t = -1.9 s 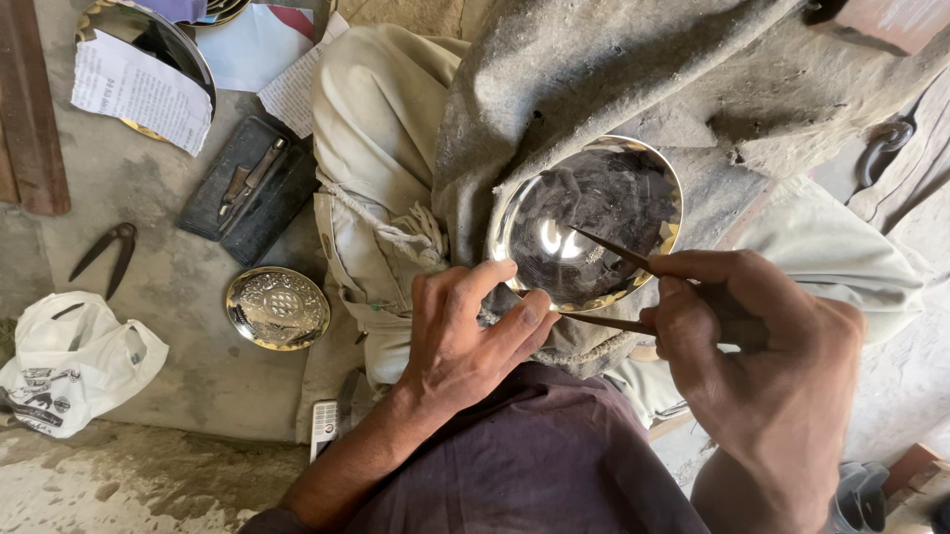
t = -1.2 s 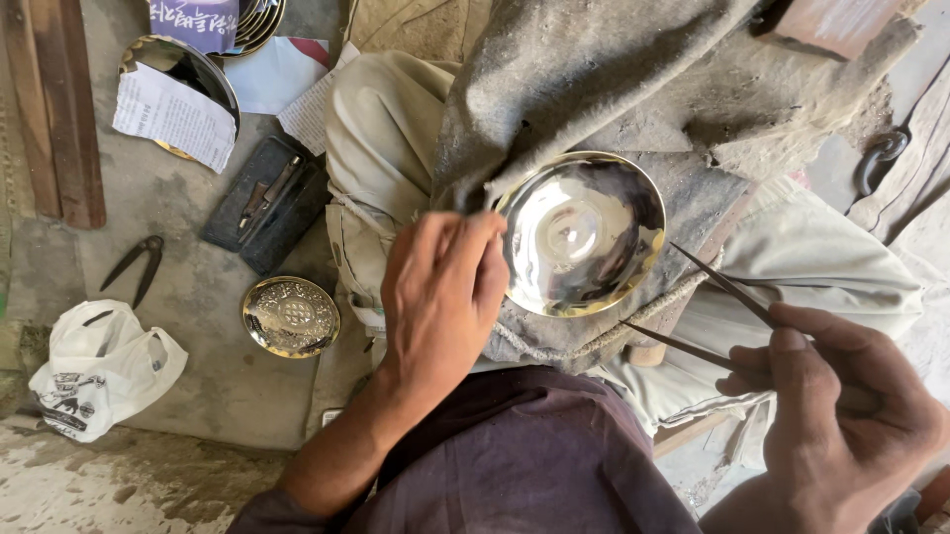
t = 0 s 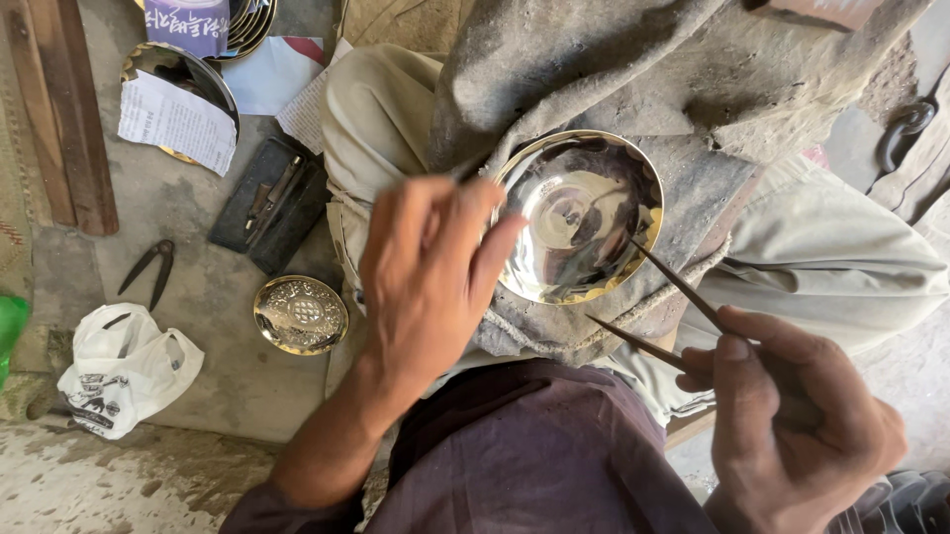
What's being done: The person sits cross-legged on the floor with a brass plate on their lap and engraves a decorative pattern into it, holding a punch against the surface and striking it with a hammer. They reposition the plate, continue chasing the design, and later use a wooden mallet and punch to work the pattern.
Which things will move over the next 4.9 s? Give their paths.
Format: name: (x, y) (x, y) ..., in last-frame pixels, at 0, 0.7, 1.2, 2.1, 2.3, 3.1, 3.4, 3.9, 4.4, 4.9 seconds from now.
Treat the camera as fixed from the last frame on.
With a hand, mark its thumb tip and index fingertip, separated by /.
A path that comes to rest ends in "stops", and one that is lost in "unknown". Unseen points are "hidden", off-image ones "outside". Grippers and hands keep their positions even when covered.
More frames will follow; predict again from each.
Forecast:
long pointed steel dividers: (701, 335) (636, 332) (651, 313) (679, 347) (535, 298) (533, 201) (543, 202) (567, 211) (631, 146) (598, 206)
flat wooden mallet stick: (664, 326) (664, 326) (664, 326) (664, 326) (664, 326) (821, 274) (892, 186) (760, 248) (649, 379) hidden
left hand: (527, 222)/(499, 196) (552, 317)/(540, 289) (553, 318)/(540, 293) (598, 346)/(609, 321) (554, 257)/(564, 237) (542, 193)/(554, 162) (545, 189)/(558, 158) (568, 190)/(598, 150) (548, 171)/(571, 152) (527, 244)/(521, 235)
right hand: (751, 337)/(739, 314) (667, 332)/(672, 318) (692, 298)/(678, 288) (651, 384)/(719, 318) (788, 391)/(831, 341) (754, 285)/(803, 268) (809, 285)/(886, 256) (702, 279)/(758, 264) (643, 117)/(641, 154) (647, 224)/(603, 264)

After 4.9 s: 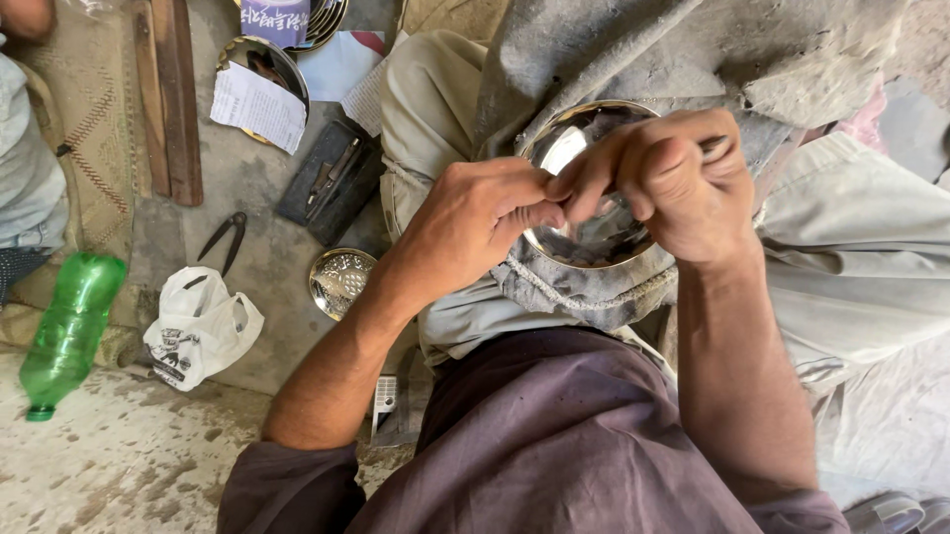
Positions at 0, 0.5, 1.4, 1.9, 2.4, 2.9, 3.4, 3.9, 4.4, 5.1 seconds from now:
shiny brass plate: (591, 187) (591, 187) (591, 187) (591, 187) (601, 192) (602, 188) (610, 187) stops
long pointed steel dividers: (631, 171) (605, 175) (573, 180) (595, 166) (620, 216) (579, 195) (586, 196) (606, 184) (617, 183) (587, 212)
left hand: (563, 216)/(558, 209) (533, 222)/(535, 220) (538, 234)/(543, 225) (529, 202)/(523, 183) (521, 198)/(510, 186) (521, 180)/(522, 157) (556, 134)/(560, 134) (545, 192)/(545, 186) (538, 221)/(533, 203) (555, 157)/(562, 144)
right hand: (670, 164)/(633, 219) (544, 147)/(560, 218) (508, 176)/(548, 230) (577, 105)/(571, 191) (640, 239)/(648, 216) (587, 233)/(606, 198) (615, 235)/(633, 233) (635, 239)/(650, 215) (650, 240)/(666, 248) (619, 257)/(638, 248)

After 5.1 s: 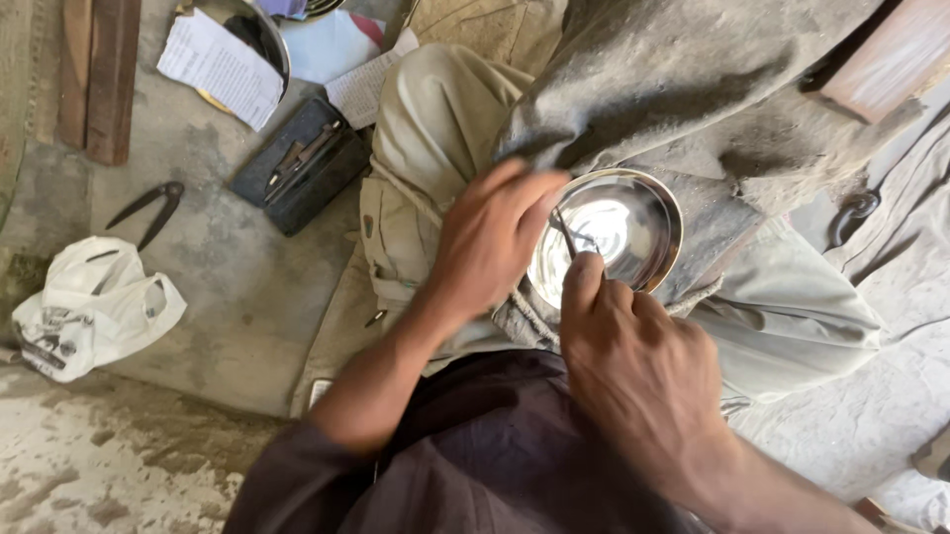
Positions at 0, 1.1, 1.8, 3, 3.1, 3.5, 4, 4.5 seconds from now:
long pointed steel dividers: (572, 249) (626, 235) (608, 224) (620, 241) (638, 249) (636, 263) (585, 250) (594, 238)
left hand: (548, 191)/(554, 178) (576, 218)/(611, 203) (524, 246)/(529, 241) (511, 229)/(508, 211) (517, 225)/(513, 201) (522, 242)/(516, 216) (585, 158)/(592, 149) (550, 219)/(552, 194)
right hand: (597, 297)/(612, 291) (649, 260)/(627, 241) (590, 198)/(583, 269) (708, 231)/(620, 244) (677, 247)/(631, 239) (635, 289)/(659, 264) (583, 277)/(590, 262) (617, 256)/(625, 243)

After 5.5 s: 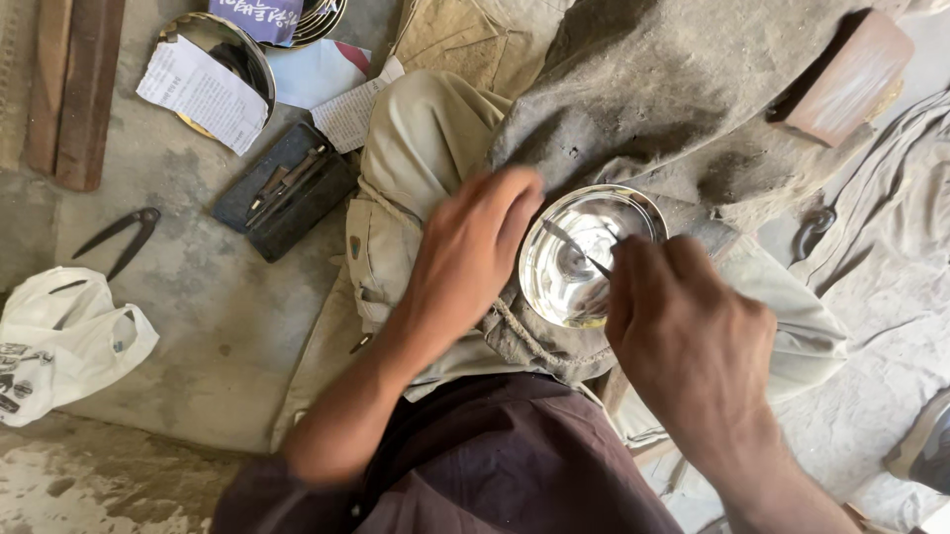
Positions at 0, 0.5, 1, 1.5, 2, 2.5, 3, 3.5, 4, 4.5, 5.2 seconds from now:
long pointed steel dividers: (609, 264) (602, 300) (612, 270) (599, 238) (583, 227) (614, 268) (615, 286) (613, 269) (597, 261) (591, 304) (597, 292)
left hand: (537, 201)/(537, 191) (597, 182)/(607, 179) (559, 279)/(577, 253) (515, 249)/(525, 197) (508, 249)/(516, 211) (500, 238)/(498, 205) (514, 249)/(509, 216) (518, 278)/(513, 247) (606, 187)/(612, 159) (588, 188)/(601, 162) (566, 196)/(577, 175)
right hand: (618, 258)/(630, 275) (583, 322)/(574, 311) (664, 210)/(664, 264) (571, 208)/(550, 269) (559, 196)/(513, 236) (689, 247)/(604, 277) (613, 313)/(632, 278) (632, 303)/(654, 317) (623, 298)/(611, 275) (581, 327)/(564, 291) (585, 322)/(583, 298)

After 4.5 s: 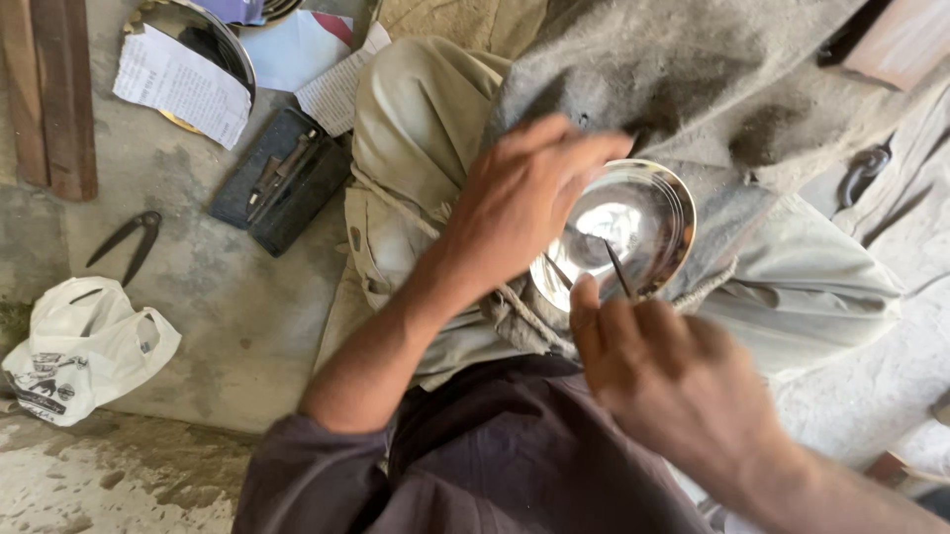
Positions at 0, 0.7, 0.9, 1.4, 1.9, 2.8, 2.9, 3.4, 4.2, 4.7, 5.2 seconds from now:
long pointed steel dividers: (609, 282) (616, 266) (603, 225) (612, 278) (607, 286) (623, 223) (626, 221) (626, 213) (642, 257) (617, 228) (625, 229)
left hand: (601, 151)/(614, 120) (578, 161)/(588, 136) (530, 249)/(524, 233) (632, 137)/(617, 134) (560, 196)/(568, 168) (526, 232)/(541, 219) (517, 229)/(529, 217) (519, 226)/(521, 222) (522, 235)/(514, 206) (531, 244)/(523, 215) (553, 176)/(547, 163)
right hand: (599, 307)/(578, 269) (604, 299)/(600, 273) (617, 254)/(628, 239) (612, 315)/(586, 283) (606, 334)/(567, 293) (645, 196)/(625, 271) (617, 190)/(607, 266) (605, 180)/(581, 242) (660, 289)/(681, 267) (646, 267)/(650, 267) (646, 257)/(657, 259)

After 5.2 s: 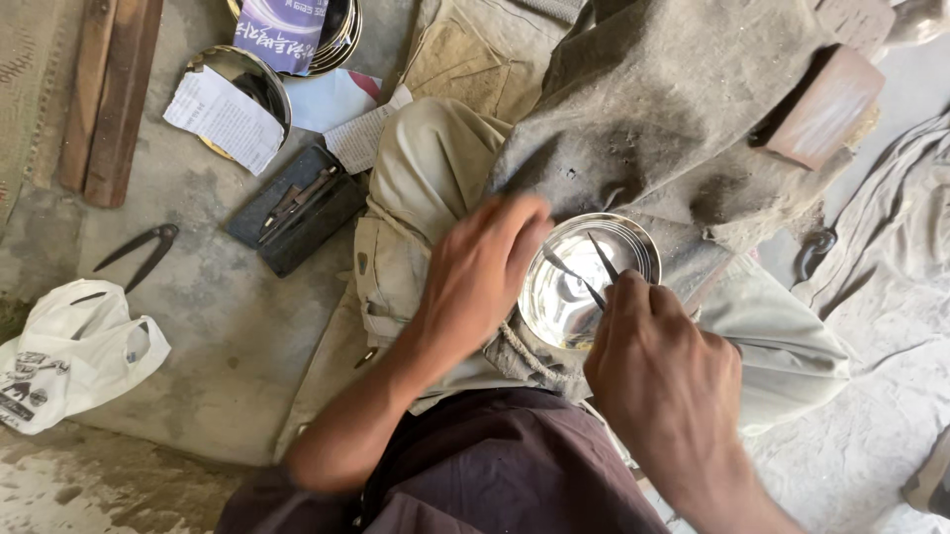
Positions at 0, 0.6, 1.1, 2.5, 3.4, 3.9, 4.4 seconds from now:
long pointed steel dividers: (606, 279) (611, 279) (604, 317) (621, 269) (647, 279) (639, 277) (659, 276)
left hand: (545, 227)/(540, 215) (566, 201)/(567, 187) (621, 182)/(638, 180) outside outside unknown
right hand: (623, 305)/(633, 308) (625, 302)/(632, 293) (616, 358)/(579, 327) (648, 278)/(653, 264) (662, 276)/(622, 296) (659, 271)/(623, 305) (782, 305)/(715, 333)

